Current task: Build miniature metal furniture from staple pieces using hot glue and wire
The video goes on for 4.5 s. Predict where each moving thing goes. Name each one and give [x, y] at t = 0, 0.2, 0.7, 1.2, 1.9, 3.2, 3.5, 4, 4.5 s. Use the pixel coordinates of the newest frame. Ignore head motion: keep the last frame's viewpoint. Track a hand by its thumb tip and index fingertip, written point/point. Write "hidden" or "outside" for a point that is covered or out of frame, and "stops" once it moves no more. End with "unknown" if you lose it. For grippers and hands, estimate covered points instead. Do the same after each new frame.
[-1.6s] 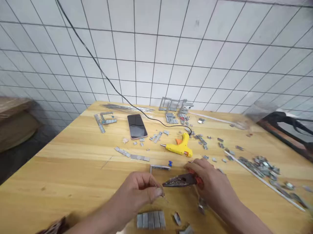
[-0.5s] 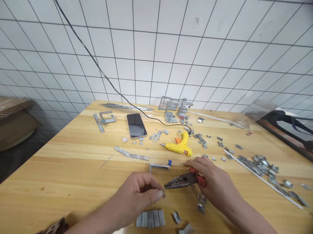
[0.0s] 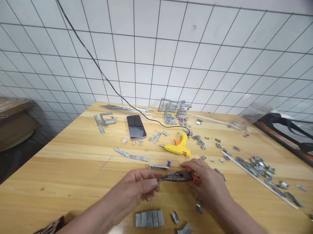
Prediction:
thin bent wire piece: [158, 183] [158, 180] [158, 183] [157, 181] [161, 190] [159, 187] stops
left hand: [158, 181]/[162, 179] [151, 169]/[162, 177] [157, 176]/[162, 177] [163, 180]/[159, 181] [164, 191]/[161, 192] [164, 188]/[156, 192] [165, 184]/[158, 190] [164, 184]/[161, 189] [162, 180]/[163, 185]

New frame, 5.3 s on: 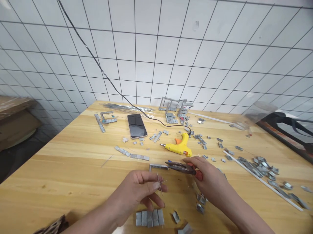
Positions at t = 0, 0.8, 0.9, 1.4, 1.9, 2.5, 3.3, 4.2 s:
red-handled needle-nose pliers: [193, 171] [188, 180] [187, 182] [185, 186] [184, 187] [183, 187] [179, 190] [176, 170]
thin bent wire piece: [159, 182] [163, 192] [164, 195] [166, 199] [168, 194] [167, 194] hidden [163, 172]
left hand: [164, 184]/[163, 183] [171, 193]/[166, 202] [169, 195]/[166, 204] [165, 195]/[166, 208] [174, 199]/[169, 200] [173, 198]/[168, 204] [168, 198]/[168, 215] [168, 176]/[170, 177]
right hand: [198, 174]/[183, 165] [196, 183]/[178, 167] [196, 184]/[177, 167] [192, 190]/[171, 173] [189, 191]/[175, 190] [190, 191]/[177, 189] [188, 195]/[169, 179] [182, 184]/[173, 181]

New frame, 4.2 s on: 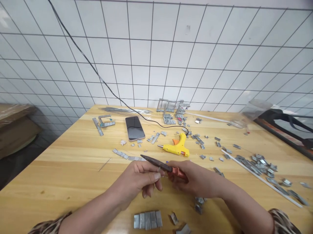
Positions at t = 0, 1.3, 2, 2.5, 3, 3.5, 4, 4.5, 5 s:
red-handled needle-nose pliers: [173, 171] [177, 173] [176, 174] [175, 174] [175, 175] [175, 177] [175, 180] stops
thin bent wire piece: [159, 173] [165, 173] [165, 175] [164, 175] [164, 176] [163, 180] [163, 184] [162, 182] [162, 185]
left hand: [163, 177]/[166, 178] [169, 177]/[169, 180] [167, 177]/[170, 179] [166, 178]/[170, 179] [165, 179]/[171, 180] [167, 182]/[170, 183] [166, 186]/[167, 191] [164, 184]/[164, 191] [163, 185]/[164, 192]
right hand: [179, 184]/[169, 183] [171, 177]/[171, 190] [173, 180]/[170, 188] [173, 181]/[171, 190] [174, 181]/[172, 190] [175, 184]/[175, 190] [168, 185]/[173, 193] [170, 187]/[169, 193] [172, 185]/[173, 191]

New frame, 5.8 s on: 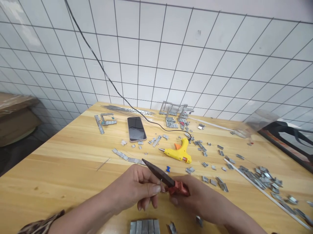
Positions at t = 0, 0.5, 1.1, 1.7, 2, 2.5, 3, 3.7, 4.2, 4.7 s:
red-handled needle-nose pliers: [175, 186] [175, 190] [175, 187] [176, 178] [191, 163] [185, 177] [190, 170] [219, 189] [230, 201] [224, 193]
thin bent wire piece: [163, 188] [164, 192] [160, 189] [164, 195] [161, 183] [166, 186] [154, 174] [155, 175] [152, 176] [164, 185]
left hand: [165, 191]/[163, 195] [163, 194]/[167, 199] [162, 195]/[159, 199] [162, 195]/[162, 200] [165, 185]/[163, 190] [171, 186]/[170, 196] [158, 172]/[154, 178] [156, 171]/[153, 177] [154, 171]/[150, 173] [166, 179]/[162, 183]
right hand: [174, 201]/[172, 203] [177, 213]/[176, 213] [170, 196]/[174, 199] [171, 191]/[173, 194] [181, 180]/[174, 174] [166, 186]/[175, 194] [186, 177]/[190, 180] [222, 198]/[224, 199] [231, 208]/[229, 205] [214, 201]/[213, 191]

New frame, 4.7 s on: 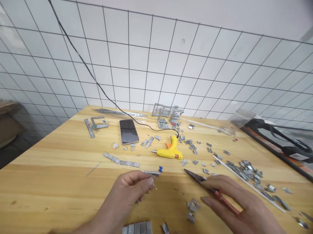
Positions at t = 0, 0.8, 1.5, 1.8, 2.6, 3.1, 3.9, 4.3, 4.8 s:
thin bent wire piece: [154, 185] [163, 191] [157, 195] [157, 197] [154, 190] [154, 191] [154, 193] stops
left hand: [156, 179]/[153, 183] [158, 181]/[165, 195] [159, 193]/[157, 205] [159, 194]/[157, 204] [154, 184]/[155, 193] [152, 184]/[152, 202] [156, 186]/[151, 193] [156, 187]/[151, 193] [157, 186]/[151, 199]
right hand: [203, 196]/[202, 187] [163, 191]/[173, 206] [161, 193]/[165, 204] [162, 195]/[165, 206] [156, 200]/[159, 193] [155, 197]/[156, 208] [152, 202]/[155, 204] [149, 202]/[156, 204] [149, 204]/[155, 206]

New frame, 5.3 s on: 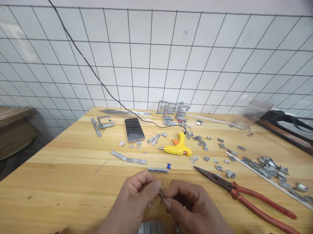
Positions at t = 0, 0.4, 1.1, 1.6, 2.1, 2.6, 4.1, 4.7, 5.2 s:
thin bent wire piece: [162, 192] [165, 187] [166, 184] [165, 186] [161, 186] [161, 189] [160, 193] [158, 192] [159, 188]
left hand: [163, 180]/[156, 197] [158, 172]/[161, 183] [166, 187]/[163, 185] [168, 189]/[162, 187] [162, 181]/[158, 186] [163, 182]/[158, 188] [161, 180]/[156, 189] [160, 178]/[153, 191] [157, 177]/[152, 192]
right hand: [159, 200]/[169, 208] [164, 191]/[168, 199] [167, 191]/[168, 193] [163, 193]/[165, 196] [171, 179]/[173, 197] [161, 195]/[165, 201] [161, 205]/[162, 207] [157, 199]/[161, 203] [161, 196]/[162, 207]

